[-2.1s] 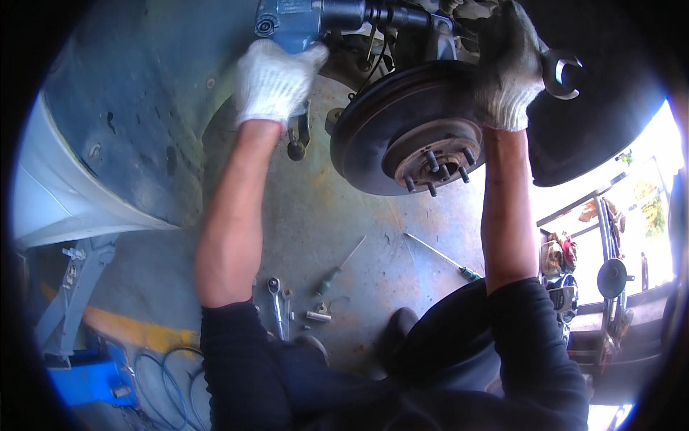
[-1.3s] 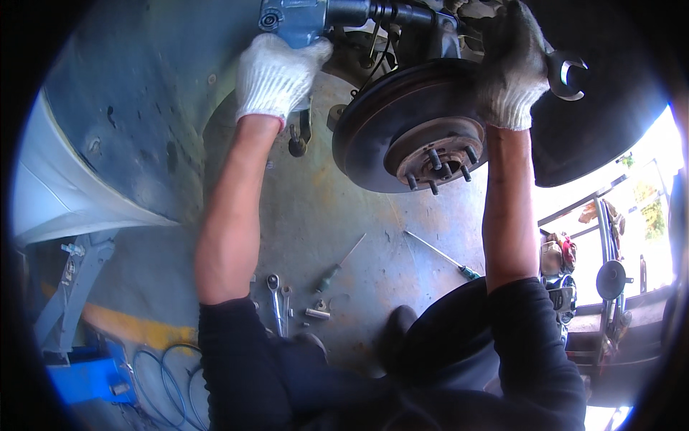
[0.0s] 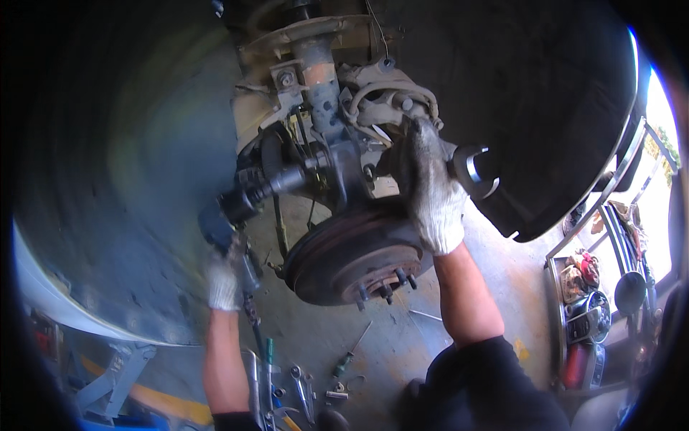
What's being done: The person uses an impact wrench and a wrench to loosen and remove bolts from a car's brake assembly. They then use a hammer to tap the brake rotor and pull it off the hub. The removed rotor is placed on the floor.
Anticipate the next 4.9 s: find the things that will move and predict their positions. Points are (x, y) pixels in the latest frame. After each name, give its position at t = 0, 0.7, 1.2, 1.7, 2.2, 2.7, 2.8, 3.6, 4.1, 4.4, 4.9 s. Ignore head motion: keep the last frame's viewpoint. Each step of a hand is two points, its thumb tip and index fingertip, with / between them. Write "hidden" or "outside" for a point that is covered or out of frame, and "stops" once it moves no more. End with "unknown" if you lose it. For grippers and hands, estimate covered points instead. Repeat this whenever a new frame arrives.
blue pneumatic impact wrench: (235, 209) (254, 236) (261, 234) (263, 222) stops
large steel combination wrench: (461, 167) (426, 131) (430, 132) (440, 132) (434, 129) (435, 126) (435, 125) (431, 126) stops
left hand: (230, 239)/(233, 236) (268, 255)/(270, 262) (278, 252)/(278, 265) (288, 252)/(285, 256) (283, 248)/(276, 254) (281, 248)/(277, 257) (280, 249)/(275, 256) stops
right hand: (411, 153)/(409, 128) (386, 149)/(378, 111) (394, 148)/(368, 113) (392, 144)/(377, 111) (387, 141)/(368, 110) (385, 141)/(372, 107) (388, 139)/(372, 107) (384, 141)/(365, 105) (387, 144)/(362, 107) (376, 145)/(366, 108) (376, 139)/(363, 115)

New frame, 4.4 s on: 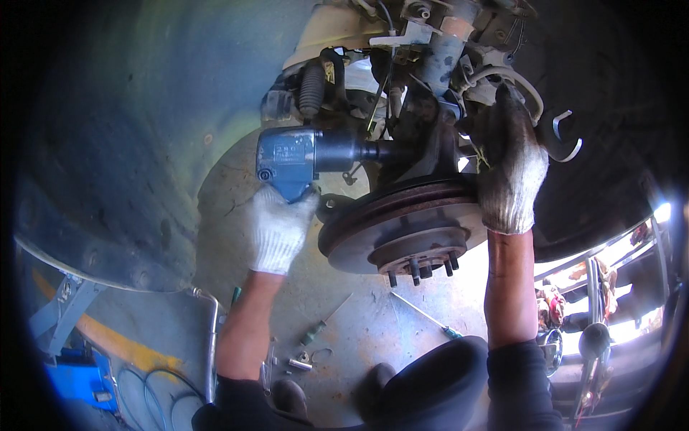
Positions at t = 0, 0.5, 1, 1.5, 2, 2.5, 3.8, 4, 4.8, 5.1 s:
blue pneumatic impact wrench: (298, 156) (297, 157) (300, 157) (294, 161) (294, 166) (267, 160) (290, 162) (292, 159) stops
large steel combination wrench: (549, 136) (544, 134) (549, 136) (536, 140) (481, 149) (442, 126) (474, 131) (484, 131) (480, 129) (492, 128)
left hand: (315, 189)/(298, 196) (310, 191)/(292, 199) (315, 187)/(297, 198) (309, 194)/(294, 202) (310, 198)/(299, 207) (278, 186)/(268, 185) (305, 189)/(289, 197) (310, 187)/(294, 196) stops
right hand: (486, 124)/(494, 87) (489, 119)/(489, 91) (494, 128)/(493, 88) (480, 123)/(483, 98) (469, 120)/(455, 141) (442, 120)/(432, 125) (457, 108)/(443, 126) (468, 106)/(450, 123) (450, 129)/(452, 105) (453, 128)/(460, 92)

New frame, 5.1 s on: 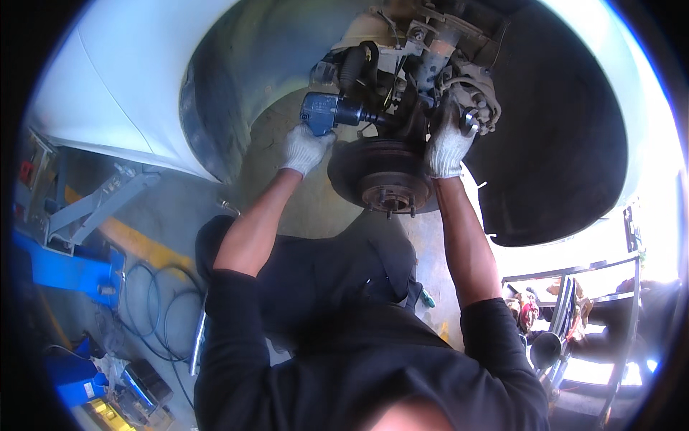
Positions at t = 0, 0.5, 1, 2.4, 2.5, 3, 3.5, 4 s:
large steel combination wrench: (466, 120) (468, 119) (471, 118) (474, 110) stops
right hand: (437, 114)/(445, 90) (442, 112)/(446, 89) (443, 108)/(446, 89) (440, 100)/(444, 89) (443, 98)/(446, 89) (443, 100)/(445, 83) (440, 101)/(445, 84) (440, 106)/(446, 87)

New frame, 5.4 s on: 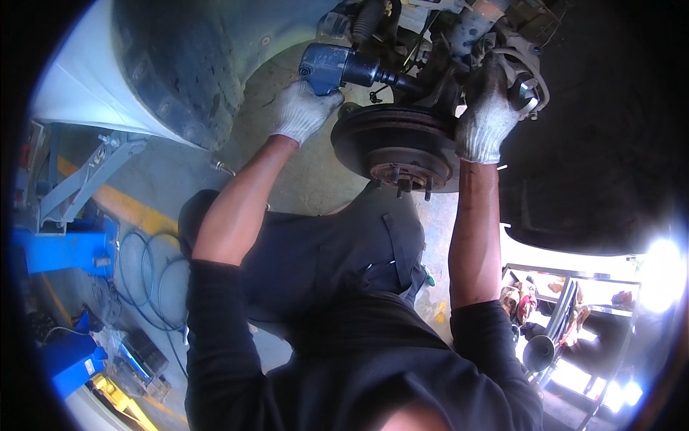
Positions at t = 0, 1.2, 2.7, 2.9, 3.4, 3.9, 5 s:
blue pneumatic impact wrench: (332, 67) (332, 71) (281, 207) (312, 200) (338, 171) (338, 177) (338, 177)
large steel combination wrench: (520, 93) (520, 94) (352, 226) hidden hidden hidden hidden
tie rod with ball joint end: hidden hidden (341, 83) (341, 83) (341, 83) (341, 83) (363, 86)
left hand: (338, 98)/(318, 99) (344, 101)/(330, 103) (286, 224)/(281, 227) (321, 213)/(311, 213) (348, 180)/(339, 180) (324, 140)/(308, 117) (350, 105)/(363, 114)
right hand: (481, 74)/(486, 56) (477, 77)/(491, 51) (332, 194)/(324, 210) (341, 220)/(343, 220) (363, 185)/(369, 178) (377, 185)/(381, 175) (541, 147)/(542, 124)

